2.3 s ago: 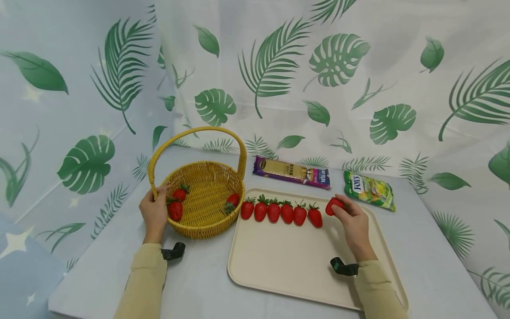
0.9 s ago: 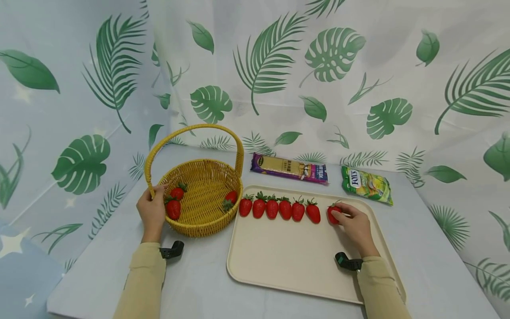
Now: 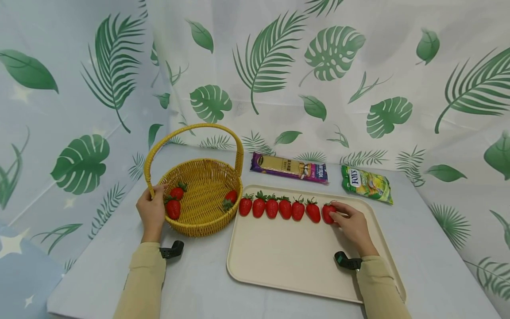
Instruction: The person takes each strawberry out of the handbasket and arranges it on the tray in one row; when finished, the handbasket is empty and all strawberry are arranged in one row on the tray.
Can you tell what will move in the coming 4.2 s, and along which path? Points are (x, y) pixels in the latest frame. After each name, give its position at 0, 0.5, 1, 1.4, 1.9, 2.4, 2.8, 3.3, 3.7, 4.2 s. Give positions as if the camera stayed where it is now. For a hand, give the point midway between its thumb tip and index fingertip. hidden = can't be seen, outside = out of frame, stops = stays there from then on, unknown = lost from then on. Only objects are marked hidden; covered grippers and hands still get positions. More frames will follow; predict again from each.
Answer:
right hand: (339, 206) (338, 206) (350, 202) (347, 194) (296, 185) (246, 187) (221, 196) (203, 198) (194, 199) (188, 200)

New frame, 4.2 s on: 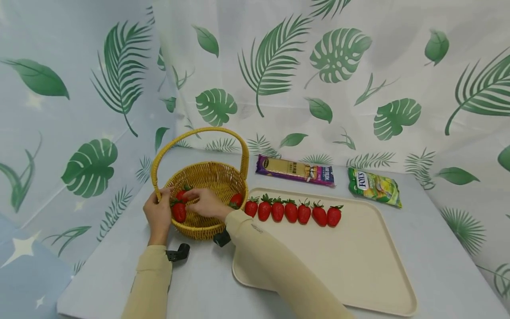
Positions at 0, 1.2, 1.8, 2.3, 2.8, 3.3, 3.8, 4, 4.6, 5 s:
red strawberry: (178, 212) (183, 217) (203, 206) (227, 199) (260, 199) (293, 210) (327, 210) (334, 209) (359, 214) (363, 218)
right hand: (194, 203) (190, 222) (207, 205) (232, 196) (266, 196) (300, 205) (334, 204) (341, 205) (365, 206) (370, 210)

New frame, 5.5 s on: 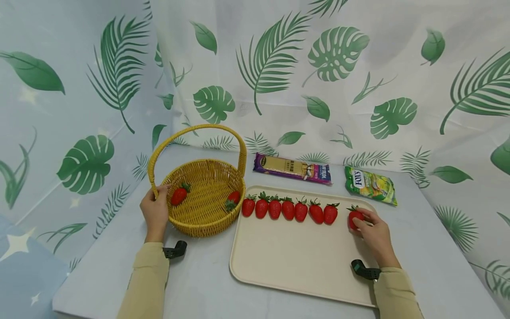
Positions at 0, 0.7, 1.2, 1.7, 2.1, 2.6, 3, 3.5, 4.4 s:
red strawberry: (355, 220) (351, 219) (350, 218) (346, 217) stops
right hand: (363, 212) (361, 212) (360, 212) (358, 213) (356, 212) (363, 210) (345, 201) (286, 186) (225, 184)

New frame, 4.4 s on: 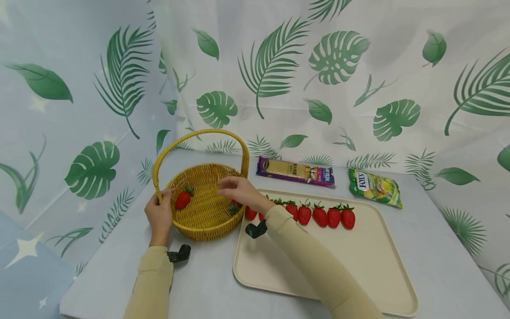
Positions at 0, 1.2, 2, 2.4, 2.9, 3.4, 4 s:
red strawberry: (237, 204) (237, 204) hidden hidden (220, 216) (218, 217) (222, 200)
right hand: (227, 188) (225, 204) (230, 210) (229, 211) (227, 218) (226, 217) (227, 204)

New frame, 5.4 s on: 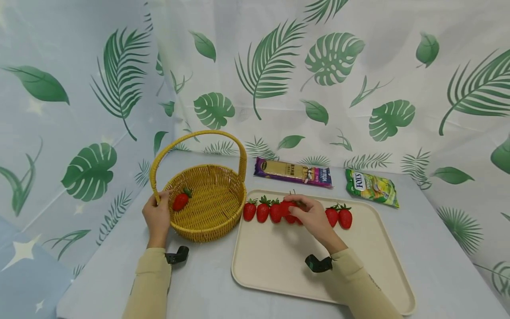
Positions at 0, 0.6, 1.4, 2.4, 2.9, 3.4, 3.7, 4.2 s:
red strawberry: (288, 208) (328, 211) (365, 213) (367, 222) (362, 221) (359, 221) stops
right hand: (295, 203) (333, 204) (374, 204) (378, 214) (375, 215) (370, 214) (370, 214) (376, 214)

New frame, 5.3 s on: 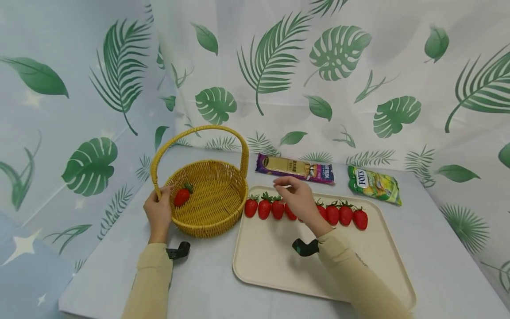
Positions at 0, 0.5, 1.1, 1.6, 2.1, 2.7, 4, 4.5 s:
red strawberry: (182, 197) (182, 197) (182, 197) (182, 197) (181, 198) (179, 210) (196, 208) (209, 207)
right hand: (284, 184) (225, 191) (209, 189) (204, 186) (190, 197) (188, 211) (201, 208) (213, 206)

